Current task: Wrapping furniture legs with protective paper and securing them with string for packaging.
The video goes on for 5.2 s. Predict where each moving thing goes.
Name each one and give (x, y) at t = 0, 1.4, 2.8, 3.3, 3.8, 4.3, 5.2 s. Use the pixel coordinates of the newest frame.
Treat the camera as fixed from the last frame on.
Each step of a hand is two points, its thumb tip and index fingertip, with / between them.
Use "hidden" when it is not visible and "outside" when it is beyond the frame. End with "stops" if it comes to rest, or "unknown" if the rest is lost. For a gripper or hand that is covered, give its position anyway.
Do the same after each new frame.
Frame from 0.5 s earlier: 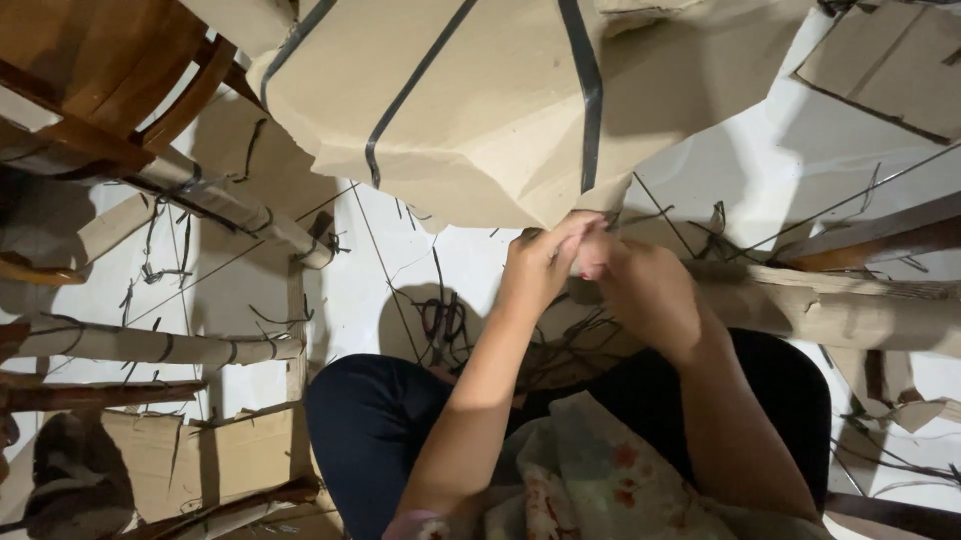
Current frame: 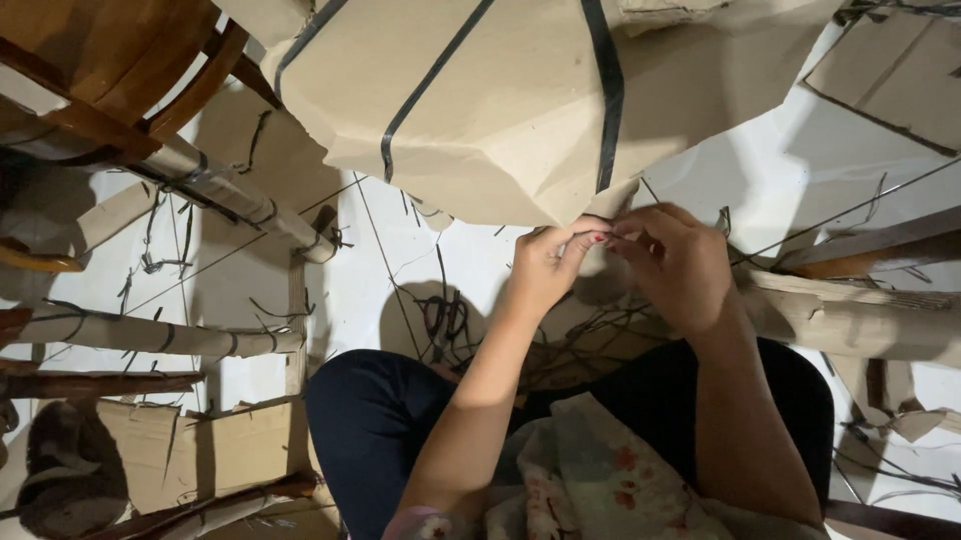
black tying string: (607, 237) (574, 237) (599, 217) (589, 227) stops
left hand: (599, 234)/(607, 229) (583, 240)/(581, 250) (602, 224)/(595, 231) (596, 229)/(597, 219) (588, 230)/(585, 229) (587, 222)/(563, 249) (586, 228)/(561, 229)
right hand: (618, 233)/(612, 226) (588, 228)/(583, 222) (630, 218)/(632, 219) (616, 248)/(598, 235) (603, 218)/(604, 216) (609, 227)/(592, 230) (612, 231)/(604, 225)

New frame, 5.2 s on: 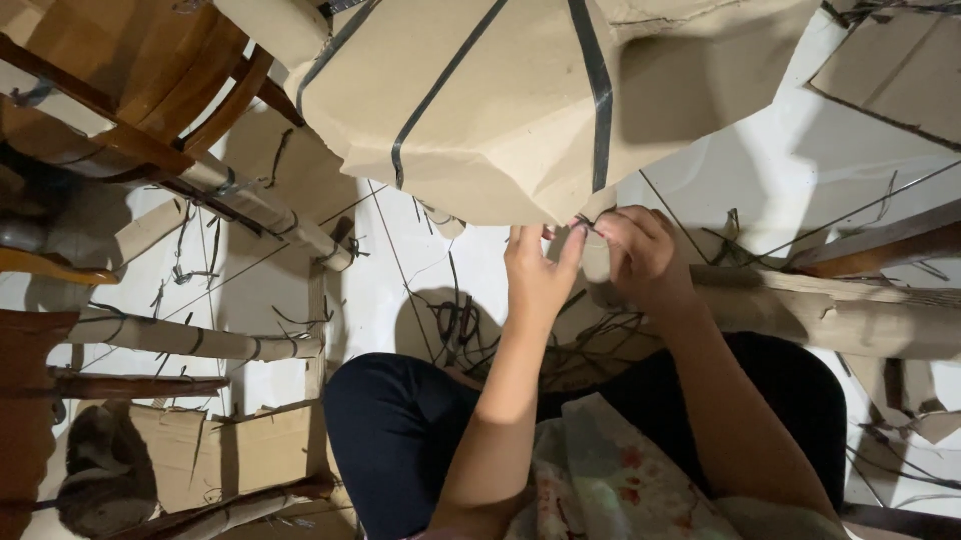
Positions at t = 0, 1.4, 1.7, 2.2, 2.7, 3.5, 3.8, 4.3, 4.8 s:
black tying string: hidden hidden hidden (522, 343) (529, 331) (649, 193) (620, 219) (633, 256) (596, 276)
left hand: (584, 230)/(560, 232) (525, 301)/(538, 287) (503, 328)/(503, 323) (511, 319)/(516, 317) (516, 308)/(525, 324) (533, 267)/(528, 253) (555, 242)/(555, 234) (551, 300)/(542, 303) (580, 280)/(593, 279)
right hand: (607, 232)/(600, 226) (666, 280)/(666, 279) (576, 343)/(591, 343) (535, 346)/(545, 350) (562, 297)/(563, 308) (688, 203)/(685, 198) (634, 222)/(631, 228) (646, 261)/(649, 260) (597, 308)/(598, 311)

